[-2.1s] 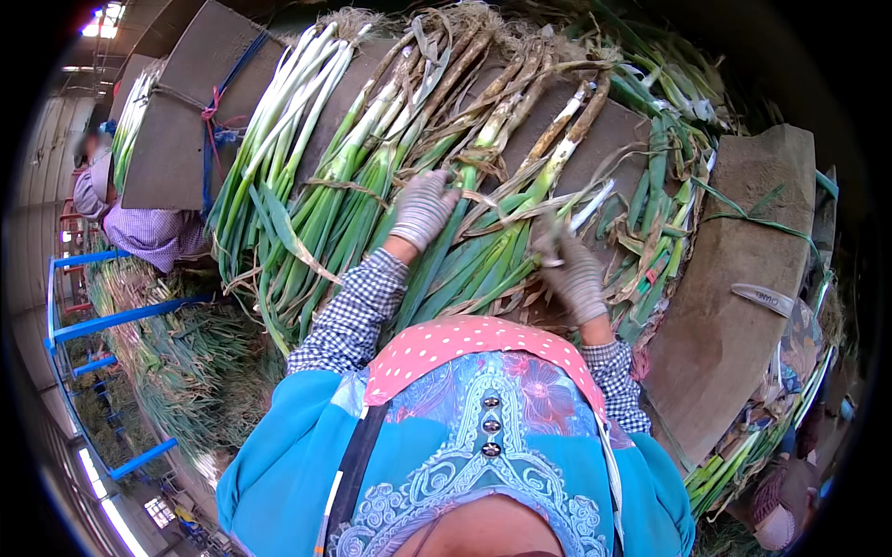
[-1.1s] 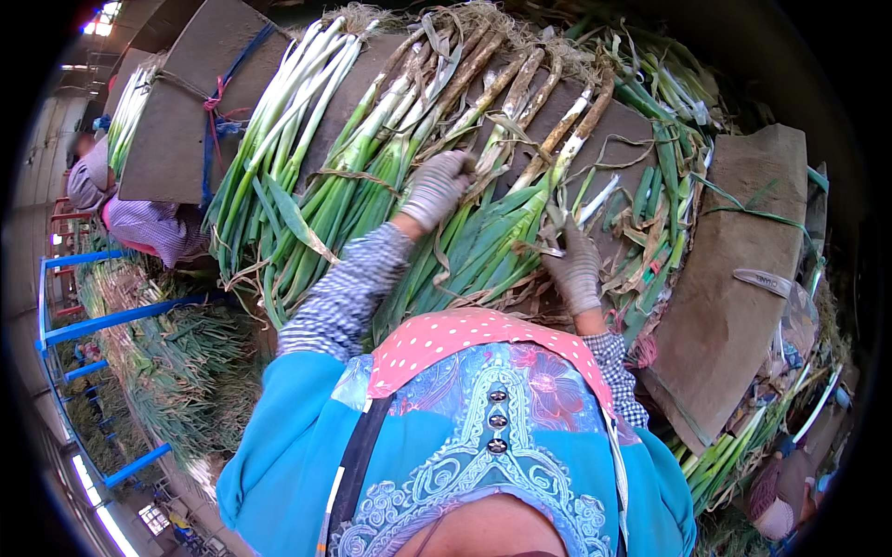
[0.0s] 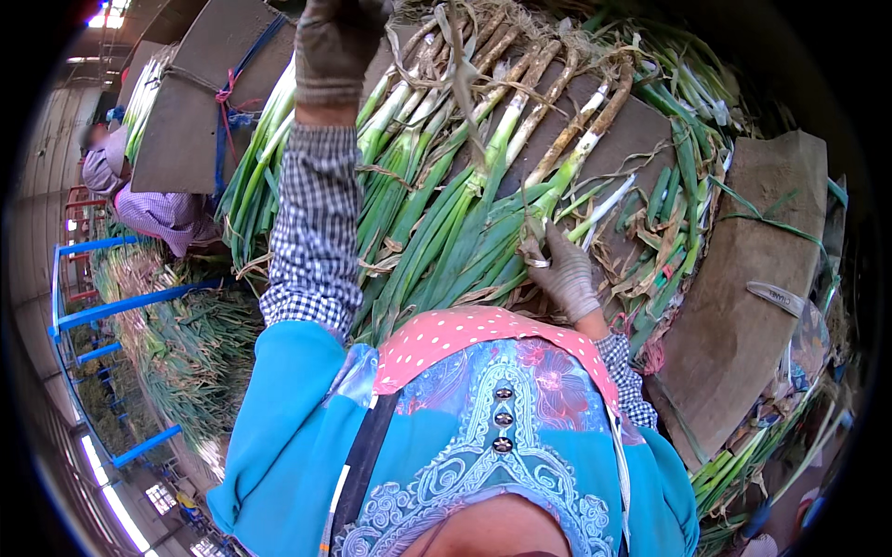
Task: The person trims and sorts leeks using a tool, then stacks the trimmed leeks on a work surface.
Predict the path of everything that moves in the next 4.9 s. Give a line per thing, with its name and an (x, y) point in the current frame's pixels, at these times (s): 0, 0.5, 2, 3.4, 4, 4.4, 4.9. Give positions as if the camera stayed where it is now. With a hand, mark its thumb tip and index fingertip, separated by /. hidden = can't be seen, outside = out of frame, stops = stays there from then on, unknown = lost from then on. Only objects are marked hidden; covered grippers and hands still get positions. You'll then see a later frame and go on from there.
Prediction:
metal peeling tool with red handle: (534, 245) (500, 254) (534, 126) (550, 267) (564, 234) (624, 119) (607, 138)
bunch of leeks: (482, 175) (472, 174) (473, 145) (509, 200) (535, 195) (557, 186) (527, 196)
left hand: (401, 18)/(423, 24) (466, 193)/(457, 175) (481, 168)/(478, 152) (529, 200)/(526, 190) (535, 206)/(514, 174) (548, 211)/(531, 180) (527, 205)/(519, 176)
right hand: (528, 252)/(548, 223) (502, 264)/(519, 243) (536, 147)/(550, 130) (545, 276)/(571, 247) (560, 237)/(579, 229) (614, 122)/(632, 116) (590, 150)/(612, 131)

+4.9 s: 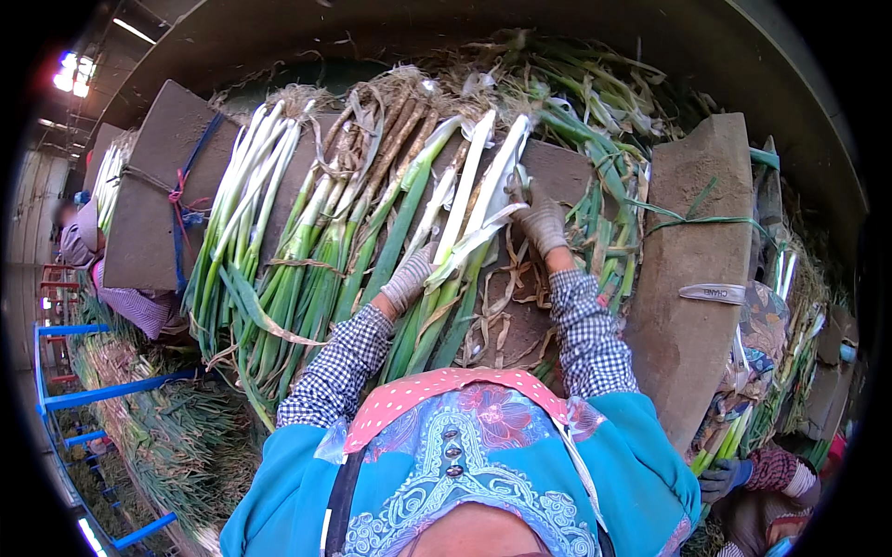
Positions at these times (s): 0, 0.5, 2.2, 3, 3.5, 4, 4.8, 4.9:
metal peeling tool with red handle: (520, 192) (512, 282) stops
bunch of leeks: (443, 267) (396, 271) (271, 194) (133, 167) (121, 200) (84, 274) (90, 320) (87, 310)
left hand: (457, 271)/(447, 244) (393, 270)/(415, 246) (312, 164)/(284, 141) (159, 62)/(149, 63) (96, 149)/(107, 127) (44, 261)/(39, 219) (40, 312)/(42, 266) (37, 288)/(44, 258)
right hand: (509, 206)/(530, 182) (512, 197)/(538, 171) (384, 147)/(390, 117) (290, 139)/(293, 124) (554, 136)/(560, 109) (455, 215)/(446, 195) (323, 250)/(329, 242) (403, 219)/(406, 204)

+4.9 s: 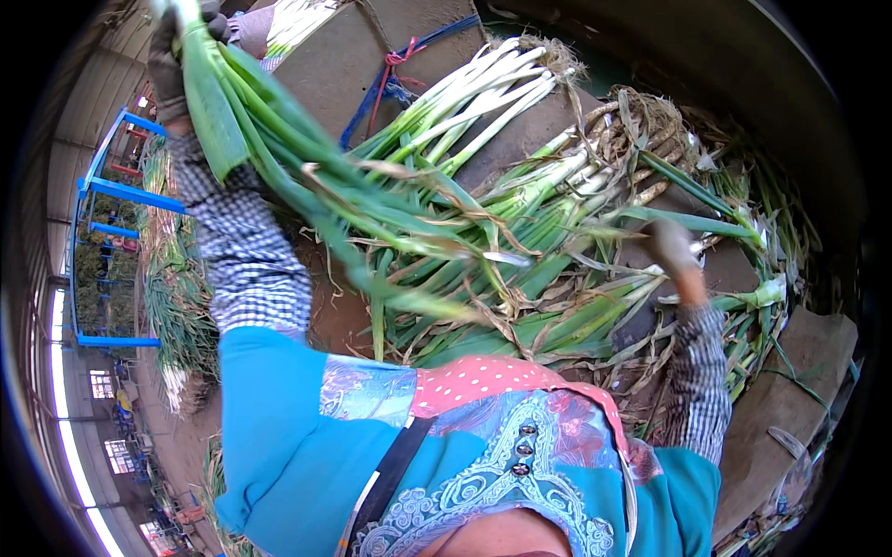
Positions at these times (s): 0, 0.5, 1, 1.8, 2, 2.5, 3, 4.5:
metal peeling tool with red handle: (675, 348) (675, 348) (675, 349) (680, 365) (626, 374) (653, 318) (700, 242) (582, 377)
bunch of leeks: (237, 91) (421, 125) (431, 124) stops
bunch of leeks: (592, 309) (592, 309) (623, 294) (631, 292) (626, 281) (638, 267) (629, 266) (572, 291)
left hand: (177, 26)/(211, 2) (417, 112)/(407, 88) (610, 298)/(603, 280) (608, 334)/(615, 329) (623, 281)/(623, 268) (625, 285)/(624, 261) (624, 284)/(617, 259) (574, 310)/(573, 308)
right hand: (622, 233)/(627, 221) (729, 356)/(735, 353) (647, 359)/(685, 345) (659, 362)/(681, 348) (617, 368)/(627, 359) (640, 316)/(654, 313) (685, 252)/(700, 238) (571, 401)/(597, 365)

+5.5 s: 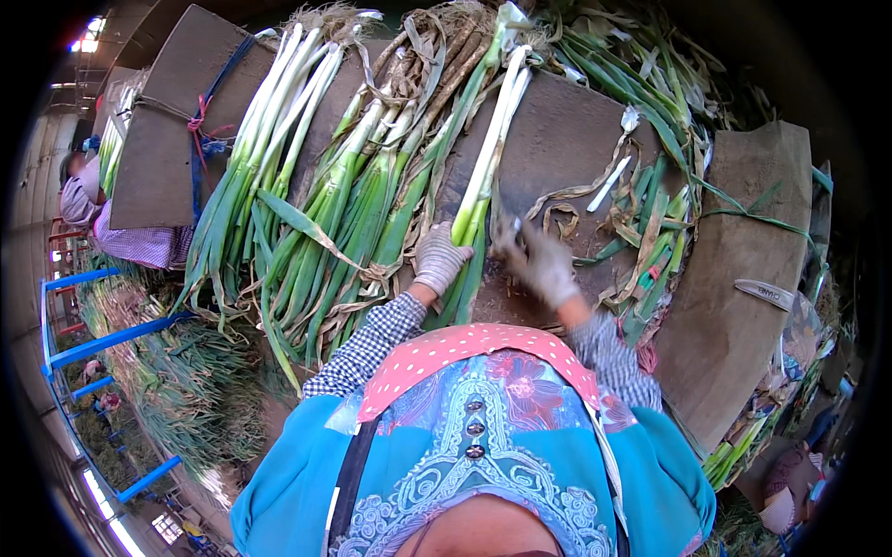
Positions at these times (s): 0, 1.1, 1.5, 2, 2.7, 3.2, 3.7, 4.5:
metal peeling tool with red handle: (507, 240) (556, 225) stops
bunch of leeks: (468, 220) (489, 177) (468, 244) (406, 308) (272, 70) (249, 24) (196, 37) (134, 142)
left hand: (470, 250)/(451, 230) (480, 208)/(489, 179) (449, 289)/(457, 263) (388, 369)/(405, 322) outside (150, 12)/(146, 14) outside (154, 111)/(150, 100)
right hand: (507, 243)/(521, 225) (538, 169)/(541, 148) (627, 65)/(608, 61) (692, 38)/(699, 53) (397, 108)/(383, 84) (471, 77)/(467, 60) (337, 149)/(353, 144) (560, 130)/(575, 109)

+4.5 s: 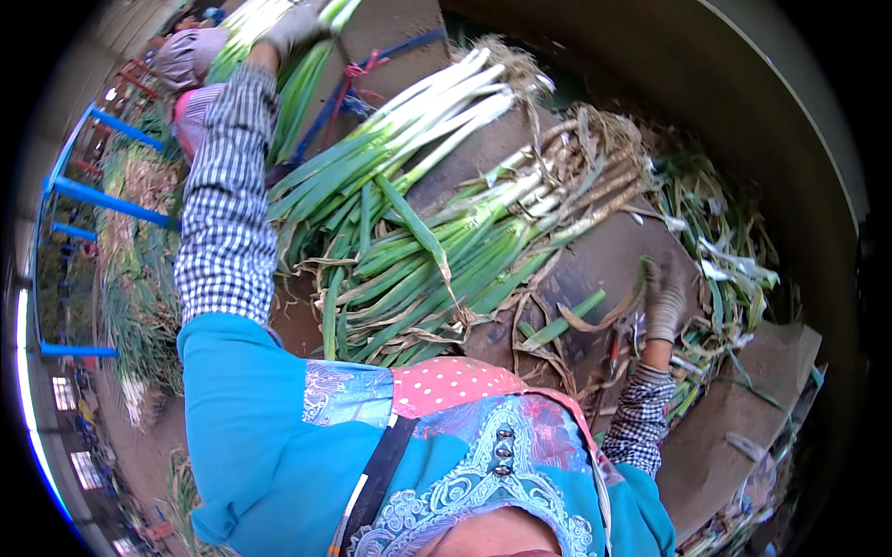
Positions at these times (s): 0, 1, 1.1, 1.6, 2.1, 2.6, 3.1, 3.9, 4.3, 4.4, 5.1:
metal peeling tool with red handle: (615, 341) (615, 341) (615, 339) (644, 370) (592, 362) (581, 356) (606, 308) (610, 273) (603, 254) (608, 249) (633, 334)
bunch of leeks: (318, 42) (365, 135) stops
bunch of leeks: (530, 251) (524, 254) (526, 240) (606, 285) (579, 288) (578, 289) (586, 277) (545, 300) (516, 316) (513, 314) (526, 257)
left hand: (339, 29)/(340, 15) (552, 247)/(555, 212) (556, 244)/(553, 208) (625, 275)/(624, 244) (566, 278)/(561, 255) (569, 281)/(566, 248) (582, 282)/(579, 257) (533, 315)/(546, 291) (499, 325)/(521, 310) (498, 322)/(519, 309) (543, 273)/(544, 266)
right hand: (655, 273)/(671, 263) (597, 353)/(632, 338) (599, 350)/(635, 335) (629, 365)/(651, 349) (578, 370)/(602, 335) (567, 366)/(587, 336) (591, 322)/(606, 310) (600, 280)/(615, 274) (597, 263)/(611, 254) (601, 259)/(614, 252) (606, 349)/(629, 326)

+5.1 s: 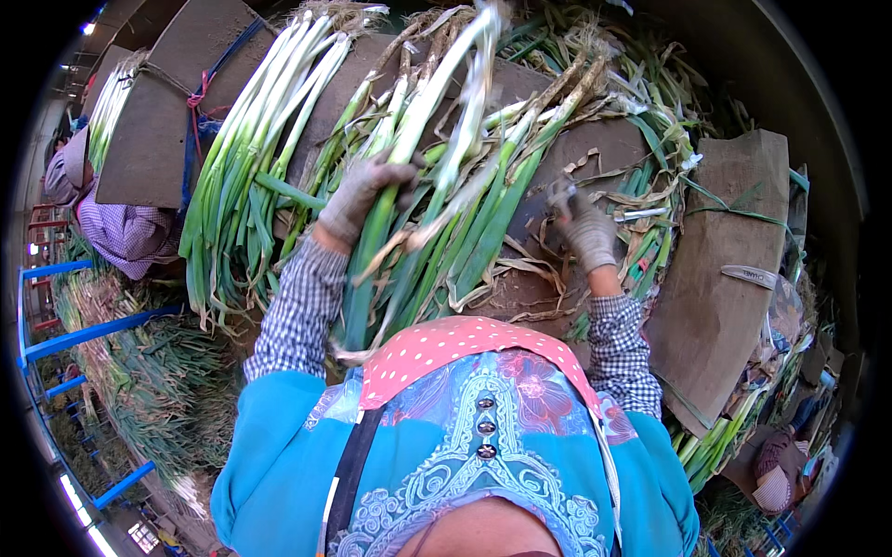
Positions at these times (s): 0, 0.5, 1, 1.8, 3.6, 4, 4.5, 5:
metal peeling tool with red handle: (562, 199) (494, 257) (518, 180) (525, 143) (548, 239) (548, 239) (548, 239) hidden
bunch of leeks: (394, 174) (452, 193) (467, 174) (445, 199) (439, 247) (303, 241) (196, 193) (310, 115)
left hand: (422, 181)/(426, 173) (459, 181)/(460, 176) (475, 185)/(456, 165) (453, 211)/(439, 187) (456, 287)/(462, 272) (329, 278)/(331, 252) (155, 146)/(155, 133) (286, 47)/(279, 52)
right hand: (548, 227)/(563, 195) (493, 272)/(507, 246) (520, 192)/(535, 177) (523, 160)/(540, 150) (633, 71)/(611, 63) (694, 74)/(693, 77) (688, 76)/(683, 74) (345, 148)/(350, 137)

